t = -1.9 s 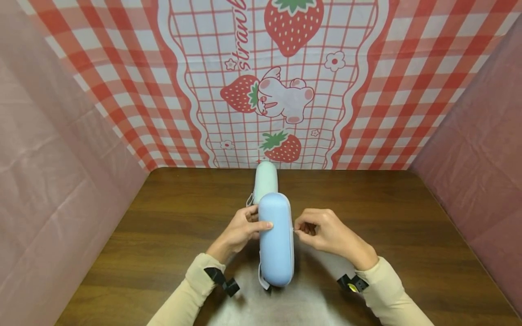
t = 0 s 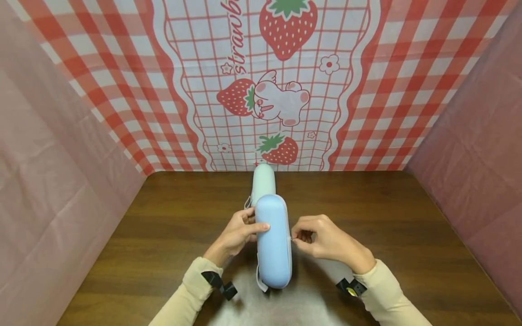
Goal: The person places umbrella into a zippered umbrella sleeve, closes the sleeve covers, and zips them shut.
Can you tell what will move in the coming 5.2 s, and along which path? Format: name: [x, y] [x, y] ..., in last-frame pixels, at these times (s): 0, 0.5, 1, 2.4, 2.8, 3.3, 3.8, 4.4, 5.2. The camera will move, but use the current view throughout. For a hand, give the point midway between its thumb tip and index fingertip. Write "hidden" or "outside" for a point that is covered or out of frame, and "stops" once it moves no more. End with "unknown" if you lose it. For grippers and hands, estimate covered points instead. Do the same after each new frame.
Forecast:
light blue zippered umbrella case: [273, 241] [273, 240] [273, 239] [272, 239] [271, 235] [271, 235] [271, 234] [270, 235] [268, 231]
left hand: [275, 217] [275, 216] [274, 215] [272, 214] [269, 212] [269, 211] [268, 210] [267, 210] [264, 209]
right hand: [299, 240] [299, 241] [299, 243] [300, 246] [300, 248] [300, 248] [300, 249] [300, 251] [301, 253]

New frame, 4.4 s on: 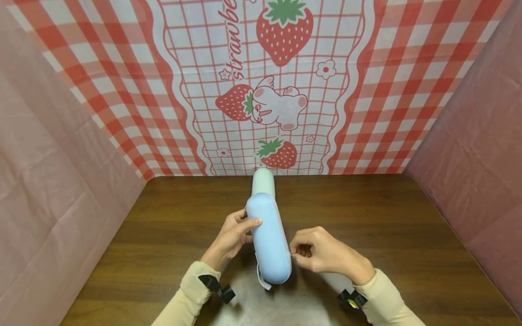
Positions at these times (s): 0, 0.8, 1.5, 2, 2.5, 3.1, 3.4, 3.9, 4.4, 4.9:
light blue zippered umbrella case: [269, 238] [267, 234] [264, 230] [268, 228] [271, 227] [271, 256] [270, 263] [270, 270] [272, 275] [270, 278]
left hand: [266, 214] [263, 213] [259, 208] [258, 206] [254, 212] [272, 232] [282, 256] [283, 264] [286, 268] [284, 271]
right hand: [299, 254] [299, 257] [291, 242] [286, 240] [297, 233] [297, 245] [295, 250] [289, 240] [290, 242] [292, 246]

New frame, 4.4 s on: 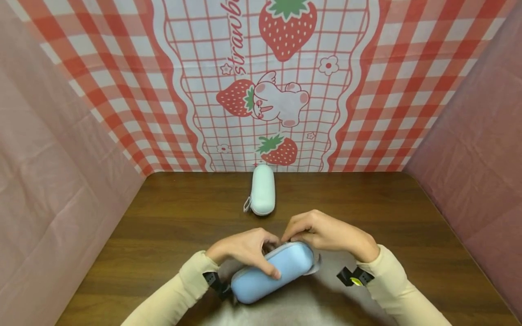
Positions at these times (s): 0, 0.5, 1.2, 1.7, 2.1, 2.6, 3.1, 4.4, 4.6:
light blue zippered umbrella case: [272, 272] [270, 275] [270, 274] [269, 271] [273, 271] [275, 269] [275, 269] [273, 258] [273, 258]
left hand: [287, 265] [284, 268] [282, 267] [283, 262] [285, 257] [287, 254] [286, 253] [281, 243] [282, 243]
right hand: [291, 239] [293, 243] [295, 237] [296, 232] [295, 227] [297, 224] [300, 224] [305, 218] [305, 219]

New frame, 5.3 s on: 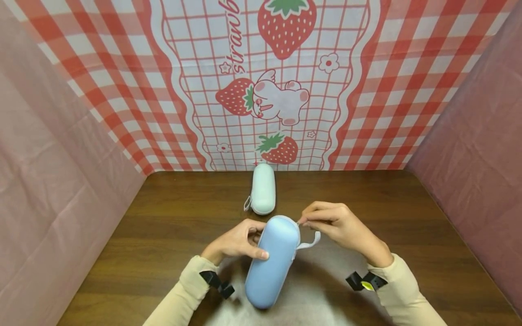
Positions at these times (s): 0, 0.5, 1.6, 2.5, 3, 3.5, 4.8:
light blue zippered umbrella case: [272, 262] [271, 262] [270, 259] [270, 257] [270, 264] [268, 272] [305, 246]
left hand: [279, 245] [276, 247] [272, 246] [274, 242] [278, 246] [281, 253] [294, 243]
right hand: [308, 223] [306, 224] [305, 229] [303, 236] [303, 222] [290, 244] [332, 238]

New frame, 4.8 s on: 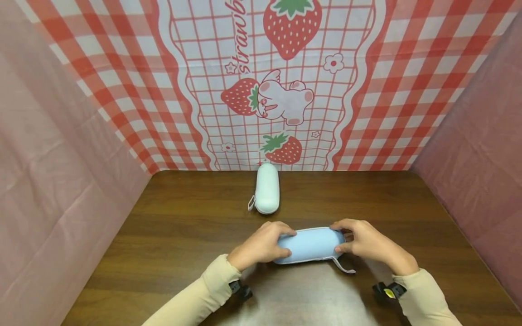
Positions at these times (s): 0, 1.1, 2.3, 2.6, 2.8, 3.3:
light blue zippered umbrella case: [309, 245] [320, 232] [309, 208] [306, 200] [305, 198] [303, 191]
left hand: [298, 242] [304, 213] [311, 198] [308, 194] [306, 190] [305, 183]
right hand: [336, 238] [337, 241] [315, 219] [312, 212] [311, 208] [310, 200]

